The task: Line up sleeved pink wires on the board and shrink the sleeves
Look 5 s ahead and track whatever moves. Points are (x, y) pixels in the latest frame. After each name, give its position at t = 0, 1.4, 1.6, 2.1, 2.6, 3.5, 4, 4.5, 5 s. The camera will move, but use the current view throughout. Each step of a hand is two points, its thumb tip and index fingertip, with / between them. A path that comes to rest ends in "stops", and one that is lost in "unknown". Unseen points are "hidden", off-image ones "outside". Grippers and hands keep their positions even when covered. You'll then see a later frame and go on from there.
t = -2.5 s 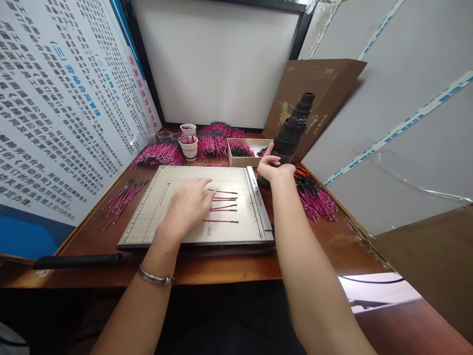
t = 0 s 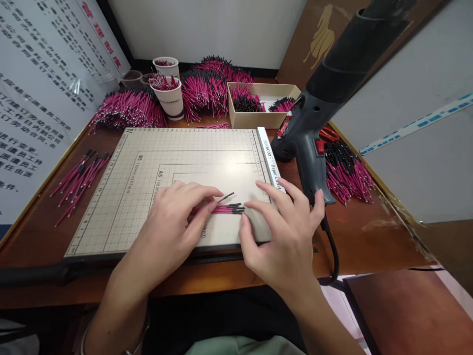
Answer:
left hand: (214, 201)/(221, 201) (214, 205)/(223, 199) (214, 206)/(222, 197) (220, 214)/(226, 199) (215, 206)/(225, 199) (213, 204)/(225, 199) (214, 203)/(223, 199) (227, 247)/(223, 209) (227, 248)/(224, 208)
right hand: (246, 211)/(245, 209) (246, 216)/(244, 217) (243, 218)/(241, 220) (245, 213)/(244, 212) (249, 210)/(247, 216) (248, 209)/(240, 209) (250, 211)/(241, 211) (251, 215)/(242, 218) (249, 211)/(240, 212)

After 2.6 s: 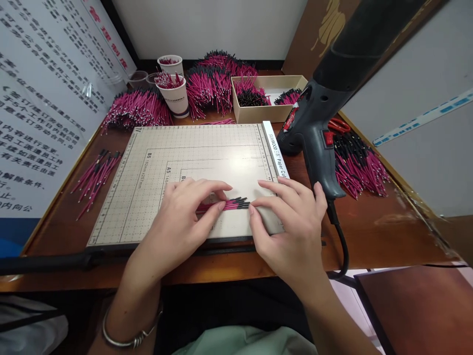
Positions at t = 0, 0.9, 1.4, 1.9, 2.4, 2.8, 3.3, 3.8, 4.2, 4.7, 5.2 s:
left hand: (221, 200)/(231, 193) (220, 198)/(231, 193) (220, 197)/(229, 193) (234, 239)/(230, 203) (235, 240)/(230, 202) (233, 241)/(231, 204) (224, 203)/(226, 197) (234, 225)/(223, 190) (224, 215)/(220, 184) (221, 202)/(220, 200) (223, 203)/(222, 214)
right hand: (255, 204)/(254, 209) (254, 202)/(247, 202) (256, 205)/(247, 205) (257, 208)/(248, 212) (256, 205)/(246, 206) (256, 211)/(248, 217) (259, 203)/(249, 204) stops

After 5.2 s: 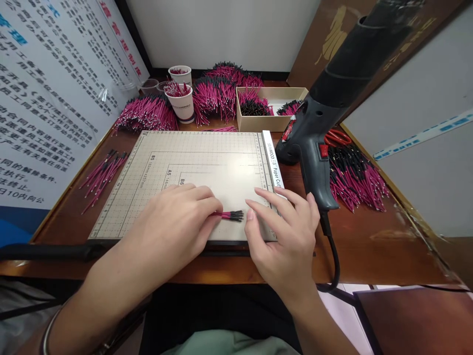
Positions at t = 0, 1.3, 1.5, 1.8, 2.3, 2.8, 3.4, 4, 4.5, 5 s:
bunch of sleeved pink wires: (224, 215) (218, 198) (188, 166) (123, 91) hidden hidden hidden hidden hidden hidden
bunch of sleeved pink wires: hidden hidden hidden hidden hidden hidden (106, 163) (86, 160) (160, 144) (196, 187)
left hand: (217, 207)/(216, 218) (197, 205)/(200, 217) (177, 178)/(174, 186) (134, 89)/(125, 99) unknown
right hand: (252, 208)/(243, 207) (256, 209)/(253, 202) (256, 210)/(253, 202) (258, 208)/(255, 202) (264, 212)/(258, 206) (260, 210)/(253, 207) (259, 210)/(254, 206) (257, 208)/(253, 206) stops

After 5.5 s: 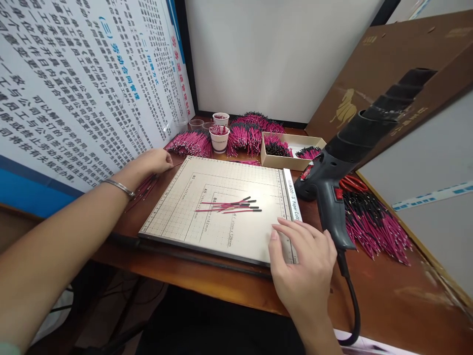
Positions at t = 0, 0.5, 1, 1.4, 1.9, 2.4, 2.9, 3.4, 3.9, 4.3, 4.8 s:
left hand: (178, 168)/(170, 169) (174, 174)/(168, 175) (130, 197)/(127, 194) (147, 187)/(138, 191) (161, 193)/(154, 196) (172, 176)/(157, 183) (164, 181)/(154, 186) (162, 181)/(155, 186) (166, 179)/(157, 184) (225, 209)/(222, 207) (222, 208)/(220, 212)
right hand: (274, 232)/(272, 231) (274, 233)/(271, 230) (274, 232)/(272, 230) (273, 232)/(272, 231) (273, 231)/(271, 231) (273, 232)/(272, 230) (272, 232)/(271, 230) (272, 232)/(271, 231) (272, 232)/(270, 230) (272, 233)/(269, 232) (244, 216)/(239, 212)

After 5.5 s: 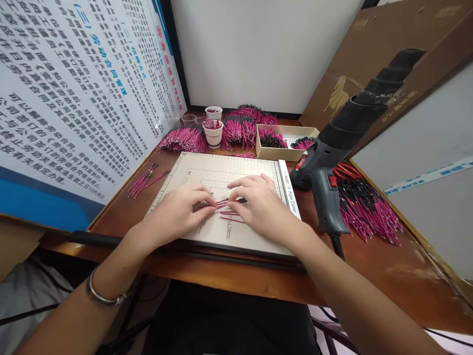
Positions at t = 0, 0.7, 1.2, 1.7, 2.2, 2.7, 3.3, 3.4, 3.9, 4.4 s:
bunch of sleeved pink wires: (224, 206) (229, 209) (232, 208) (251, 211) (273, 216) (280, 217) (281, 218) (282, 218) (269, 216) (269, 216)
left hand: (217, 207)/(213, 214) (159, 172)/(147, 180) (218, 212)/(217, 190) (251, 227)/(248, 202) (272, 228)/(269, 204) (276, 220)/(277, 211) (275, 213)/(278, 220) (273, 211)/(279, 218) (155, 170)/(144, 179) (239, 194)/(236, 184)
right hand: (229, 201)/(229, 208) (260, 222)/(258, 219) (261, 218)/(262, 217) (276, 223)/(278, 208) (281, 227)/(284, 210) (287, 228)/(285, 213) (285, 228)/(287, 214) stops

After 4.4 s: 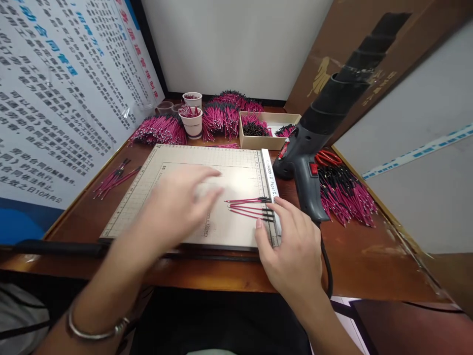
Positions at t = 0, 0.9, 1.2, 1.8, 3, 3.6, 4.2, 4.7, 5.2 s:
bunch of sleeved pink wires: (250, 208) (257, 209) (259, 211) (252, 210) (232, 206) (259, 212) (244, 212) (248, 209) (243, 208)
left hand: (215, 188)/(214, 176) (253, 217)/(256, 198) (252, 210)/(260, 203) (266, 236)/(267, 210) (257, 229)/(256, 203) (272, 236)/(267, 204) (290, 249)/(276, 210) (284, 246)/(267, 214) (268, 233)/(255, 201)
right hand: (263, 219)/(266, 205) (263, 220)/(262, 201) (270, 222)/(266, 201) (274, 218)/(268, 199) (271, 219)/(267, 199) (283, 223)/(282, 195) (290, 203)/(282, 177) (270, 180)/(256, 171) (272, 186)/(259, 176)

